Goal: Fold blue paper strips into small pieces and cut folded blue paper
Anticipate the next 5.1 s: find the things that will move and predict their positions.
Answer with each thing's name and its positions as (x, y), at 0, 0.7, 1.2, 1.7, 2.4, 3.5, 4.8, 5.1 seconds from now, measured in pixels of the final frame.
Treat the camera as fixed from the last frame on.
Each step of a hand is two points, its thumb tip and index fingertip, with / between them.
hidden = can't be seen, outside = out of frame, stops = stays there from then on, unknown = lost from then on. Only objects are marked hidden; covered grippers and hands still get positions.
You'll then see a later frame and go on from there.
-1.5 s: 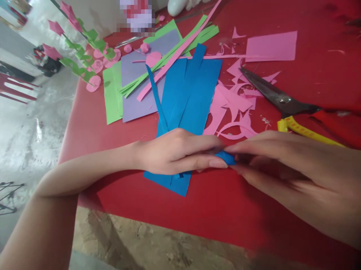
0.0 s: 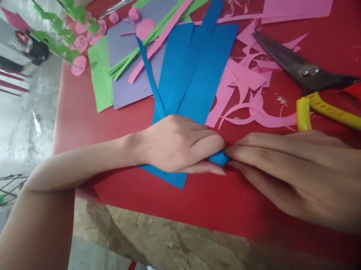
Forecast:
small folded blue paper star: (219, 158) (219, 160) (218, 162) (218, 162) (219, 161) (219, 161) (213, 151) (214, 150)
left hand: (229, 179)/(205, 153) (216, 166)/(206, 158) (211, 161)/(203, 159) (210, 159)/(202, 158) (223, 173)/(207, 155) (222, 175)/(207, 156) (222, 173)/(200, 151) (225, 171)/(200, 150)
right hand: (239, 158)/(233, 173) (236, 161)/(236, 177) (234, 161)/(240, 180) (237, 166)/(237, 180) (243, 164)/(234, 178) (242, 172)/(232, 165) (237, 149)/(217, 159) (238, 151)/(218, 159)

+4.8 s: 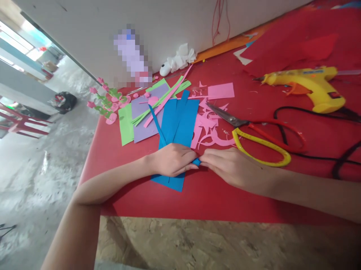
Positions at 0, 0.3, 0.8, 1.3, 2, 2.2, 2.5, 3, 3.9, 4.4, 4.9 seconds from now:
right hand: (207, 159)/(201, 168) (208, 160)/(201, 168) (208, 159)/(203, 167) (208, 159)/(205, 167) (205, 159)/(201, 165) (205, 161)/(199, 162) (204, 162)/(202, 167) (205, 161)/(203, 169) (207, 162)/(204, 169) (207, 161)/(206, 169) (207, 159)/(208, 170)

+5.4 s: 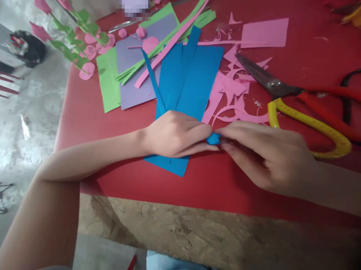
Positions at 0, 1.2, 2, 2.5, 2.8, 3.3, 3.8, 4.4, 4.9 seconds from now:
small folded blue paper star: (214, 139) (213, 145) (213, 152) (211, 150) (211, 149) (211, 145) (213, 148) (209, 151) (213, 148)
left hand: (220, 152)/(199, 143) (221, 160)/(201, 144) (215, 170)/(191, 149) (214, 165)/(195, 150) (213, 164)/(197, 149) (217, 162)/(198, 148) (219, 165)/(206, 141) (216, 166)/(197, 144) (218, 164)/(205, 146)
right hand: (226, 142)/(212, 139) (223, 146)/(215, 143) (224, 151)/(220, 155) (226, 149)/(222, 160) (225, 147)/(223, 160) (229, 143)/(222, 157) (225, 150)/(213, 146) (219, 152)/(215, 148) (224, 148)/(217, 147)

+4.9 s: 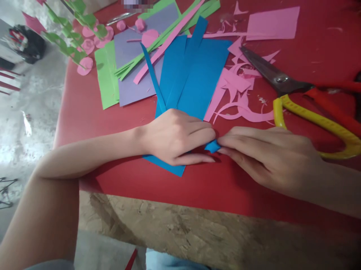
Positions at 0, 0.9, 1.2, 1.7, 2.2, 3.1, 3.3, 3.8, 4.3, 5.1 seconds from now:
small folded blue paper star: (213, 146) (212, 145) (214, 142) (214, 141) (215, 134) (222, 133) (220, 140) (215, 149) (212, 150) (215, 146)
left hand: (218, 164)/(204, 144) (216, 157)/(201, 144) (217, 157)/(202, 143) (219, 153)/(202, 143) (216, 146)/(204, 139) (227, 150)/(213, 136) (226, 154)/(207, 141) (219, 158)/(205, 148) (217, 161)/(203, 149) (219, 158)/(207, 147)
right hand: (224, 146)/(217, 145) (223, 145)/(221, 153) (226, 141)/(226, 157) (230, 140)/(221, 150) (223, 135)/(215, 139) (223, 138)/(222, 135) (226, 144)/(223, 148) (228, 149)/(229, 159) (225, 149)/(226, 166) (224, 149)/(223, 163)

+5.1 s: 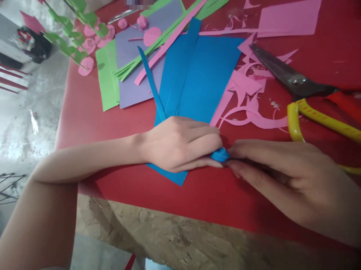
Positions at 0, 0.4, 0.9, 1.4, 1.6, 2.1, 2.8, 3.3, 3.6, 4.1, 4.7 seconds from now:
small folded blue paper star: (221, 155) (222, 157) (220, 158) (219, 159) (219, 159) (218, 158) (213, 145) (214, 143) (214, 144) (216, 146) (222, 156)
left hand: (224, 170)/(211, 155) (222, 164)/(213, 155) (223, 169)/(212, 154) (221, 171)/(212, 156) (220, 169)/(214, 155) (222, 170)/(209, 155) (222, 161)/(204, 150) (222, 162)/(206, 146) (224, 162)/(204, 147) (228, 168)/(207, 151) (231, 175)/(211, 160)

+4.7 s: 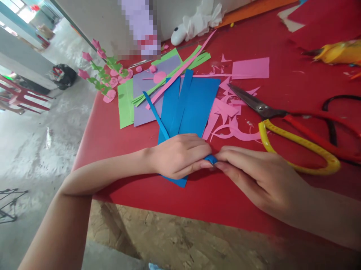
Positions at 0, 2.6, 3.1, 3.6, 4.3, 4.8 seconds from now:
small folded blue paper star: (210, 160) (214, 150) (212, 153) (212, 155) (212, 158) (212, 162)
left hand: (214, 170)/(205, 165) (213, 157)/(199, 155) (208, 156)/(199, 156) (213, 161)/(199, 156) (209, 161)/(198, 158) (212, 170)/(203, 161)

